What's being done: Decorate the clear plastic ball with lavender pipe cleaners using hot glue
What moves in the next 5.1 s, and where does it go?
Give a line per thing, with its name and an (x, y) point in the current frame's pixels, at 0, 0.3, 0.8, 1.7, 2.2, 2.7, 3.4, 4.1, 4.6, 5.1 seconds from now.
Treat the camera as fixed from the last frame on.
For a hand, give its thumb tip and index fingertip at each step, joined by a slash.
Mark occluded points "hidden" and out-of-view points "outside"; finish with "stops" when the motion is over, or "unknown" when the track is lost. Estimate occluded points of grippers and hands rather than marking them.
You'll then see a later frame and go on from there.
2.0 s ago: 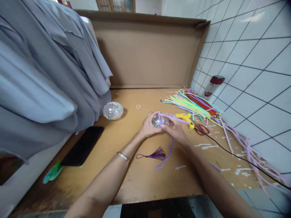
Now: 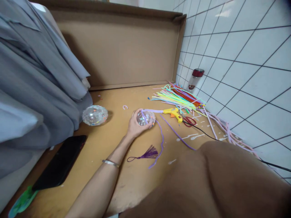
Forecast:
yellow hot glue gun: (174, 113) (174, 113) (174, 113) (174, 113) (174, 113) (174, 113) (173, 112) (165, 105) (163, 104) (162, 105)
light lavender pipe cleaner: (152, 111) (156, 112) (161, 118) (164, 124) (164, 124) (163, 125) (144, 103) (149, 106) (154, 109) (156, 111)
left hand: (151, 124)/(143, 110) (152, 124)/(143, 110) (153, 125)/(147, 111) (154, 128)/(149, 113) (154, 127)/(146, 110) (153, 127)/(147, 113) (150, 123)/(141, 111) (149, 123)/(140, 111) (151, 124)/(143, 111) (152, 124)/(144, 111)

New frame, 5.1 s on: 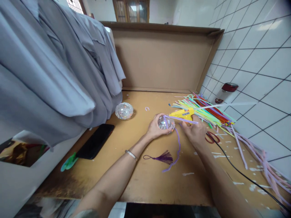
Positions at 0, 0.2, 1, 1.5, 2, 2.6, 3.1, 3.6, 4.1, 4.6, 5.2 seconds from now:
yellow hot glue gun: (186, 114) (186, 114) (186, 114) (187, 114) (187, 114) (186, 114) (186, 113) (186, 113) (186, 114) (192, 117) (192, 120)
light lavender pipe cleaner: (178, 119) (178, 119) (179, 120) (177, 118) (177, 119) (178, 119) (179, 119) (179, 120) (179, 120) (180, 112) (176, 121)
right hand: (184, 120)/(187, 119) (184, 120)/(187, 119) (184, 120)/(188, 119) (185, 120)/(188, 119) (184, 120)/(188, 121) (184, 120)/(187, 121) (184, 121)/(188, 121) (184, 120)/(187, 121) (183, 121)/(187, 122) (189, 121)/(193, 120) (190, 123)/(195, 122)

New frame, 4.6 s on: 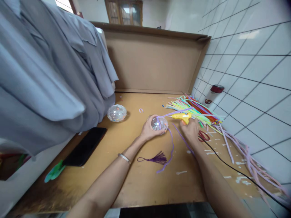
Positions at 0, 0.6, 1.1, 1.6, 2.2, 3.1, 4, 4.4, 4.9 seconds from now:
yellow hot glue gun: (184, 117) (184, 120) (186, 124) stops
light lavender pipe cleaner: (172, 113) (170, 122) (169, 119) (168, 117) (168, 115) (176, 124) (175, 126) stops
wavy purple pipe cleaner: (173, 151) (173, 151) (173, 151) (171, 153) (153, 147) stops
straight purple pipe cleaner: (187, 145) (187, 145) (187, 145) (184, 152) (174, 155) stops

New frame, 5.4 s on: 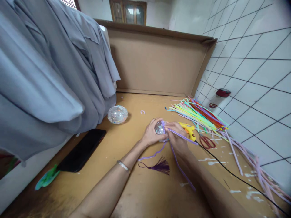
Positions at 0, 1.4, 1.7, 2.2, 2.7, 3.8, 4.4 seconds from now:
light lavender pipe cleaner: (178, 134) (179, 134) (178, 133) (178, 134) (178, 134) (156, 118) (160, 114)
left hand: (166, 136)/(163, 120) (167, 135)/(166, 122) (167, 135)/(167, 124) (167, 135)/(164, 121) (166, 135)/(165, 122) (161, 123)/(157, 118) (164, 132)/(159, 118)
right hand: (167, 128)/(162, 130) (168, 128)/(163, 129) (168, 128)/(162, 129) (168, 128)/(163, 129) (168, 128)/(163, 129) (157, 140)/(163, 117) (159, 138)/(164, 119)

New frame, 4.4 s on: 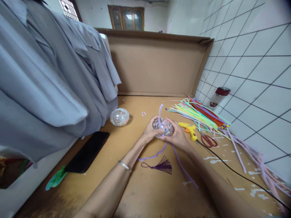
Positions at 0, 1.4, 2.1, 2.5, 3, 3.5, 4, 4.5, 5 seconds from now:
yellow hot glue gun: (190, 129) (190, 129) (190, 129) (188, 127) (187, 115) (181, 117) stops
light lavender pipe cleaner: (160, 114) (165, 118) (163, 117) (162, 117) (163, 116) (164, 118) stops
right hand: (160, 138)/(164, 119) (162, 134)/(162, 123) (171, 124)/(174, 120) (184, 128)/(193, 130) (185, 120)/(191, 117) (180, 122)/(183, 121) stops

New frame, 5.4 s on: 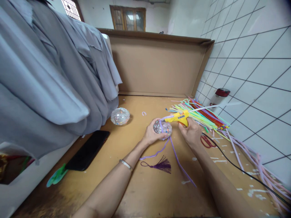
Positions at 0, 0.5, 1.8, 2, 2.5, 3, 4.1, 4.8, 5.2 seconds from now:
yellow hot glue gun: (181, 117) (183, 117) (189, 130) stops
light lavender pipe cleaner: (165, 118) (165, 118) (173, 126) (172, 126) (174, 133) stops
right hand: (181, 123)/(183, 123) (181, 122)/(184, 123) (172, 127)/(167, 124) (170, 127)/(166, 123) (171, 131)/(167, 132) (169, 132)/(166, 134) stops

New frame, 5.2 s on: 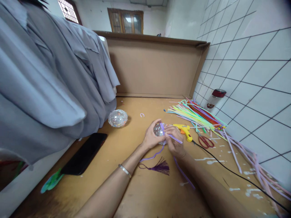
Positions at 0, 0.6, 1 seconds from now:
left hand: (165, 136)/(161, 120) (167, 136)/(162, 125) (167, 135)/(165, 126)

